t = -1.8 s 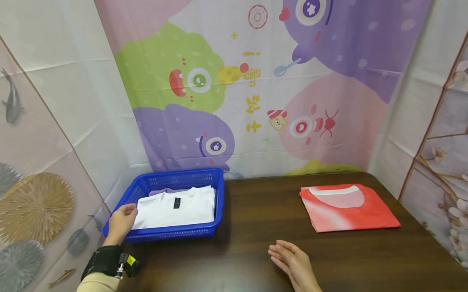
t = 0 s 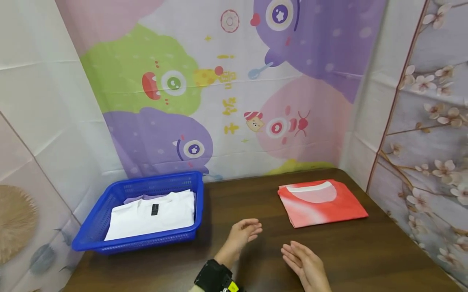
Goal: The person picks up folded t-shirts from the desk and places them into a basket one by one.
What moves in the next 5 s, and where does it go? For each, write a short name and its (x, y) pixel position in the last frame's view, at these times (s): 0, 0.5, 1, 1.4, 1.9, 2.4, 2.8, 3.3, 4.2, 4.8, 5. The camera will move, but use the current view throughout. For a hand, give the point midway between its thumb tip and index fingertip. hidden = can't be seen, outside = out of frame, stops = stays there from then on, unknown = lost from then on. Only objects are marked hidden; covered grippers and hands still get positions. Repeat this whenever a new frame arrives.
red and pink folded t-shirt: (321, 203) (321, 203) (321, 203) (321, 202) (322, 202) (318, 207) (314, 213) (311, 218) (296, 235) (295, 236) (290, 239)
left hand: (254, 219) (279, 221) (287, 216) (294, 211) (296, 215) (291, 222) (285, 229) (281, 237) (264, 252) (256, 241) (251, 244)
right hand: (287, 237) (316, 243) (322, 243) (324, 244) (329, 245) (312, 247) (313, 235) (336, 222) (324, 244) (325, 237) (319, 238)

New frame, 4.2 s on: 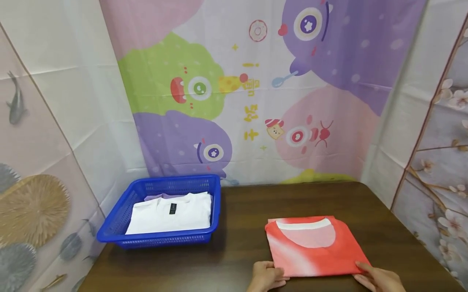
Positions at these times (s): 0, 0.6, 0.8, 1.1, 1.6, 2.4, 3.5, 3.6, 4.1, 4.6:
red and pink folded t-shirt: (315, 247) (315, 248) (309, 250) (292, 257) (267, 265) stops
left hand: (280, 261) (272, 249) (267, 251) (250, 258) (223, 268) (223, 253) (227, 246) stops
right hand: (344, 259) (344, 251) (338, 253) (327, 257) (303, 267) (291, 252) (288, 244) stops

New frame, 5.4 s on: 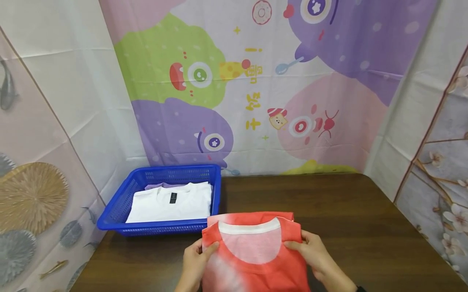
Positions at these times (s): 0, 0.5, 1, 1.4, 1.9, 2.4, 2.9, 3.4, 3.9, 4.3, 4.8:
red and pink folded t-shirt: (254, 255) (240, 253) (224, 247) (212, 240) (199, 234) (182, 226) (171, 209) (164, 193) (160, 184) (163, 195) (160, 199)
left hand: (216, 236) (201, 234) (184, 231) (173, 226) (159, 221) (144, 214) (131, 197) (126, 182) (122, 175) (126, 188) (125, 198)
right hand: (279, 235) (266, 232) (254, 228) (246, 222) (235, 216) (222, 209) (213, 195) (208, 181) (203, 175) (203, 187) (201, 194)

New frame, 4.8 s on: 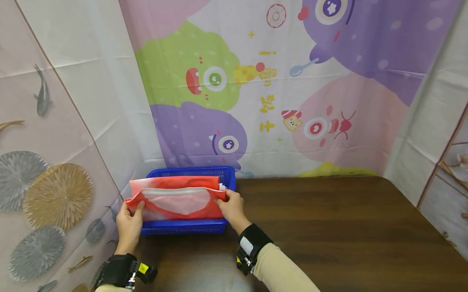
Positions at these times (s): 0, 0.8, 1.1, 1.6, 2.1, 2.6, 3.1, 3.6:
red and pink folded t-shirt: (177, 200) (183, 197) (188, 199) (189, 200) stops
left hand: (144, 198) (152, 195) (162, 193) (163, 189) (153, 197) (165, 200) (170, 212) unknown
right hand: (216, 195) (238, 197) (257, 205) (272, 212) (269, 215) (270, 216) (271, 218) (270, 220)

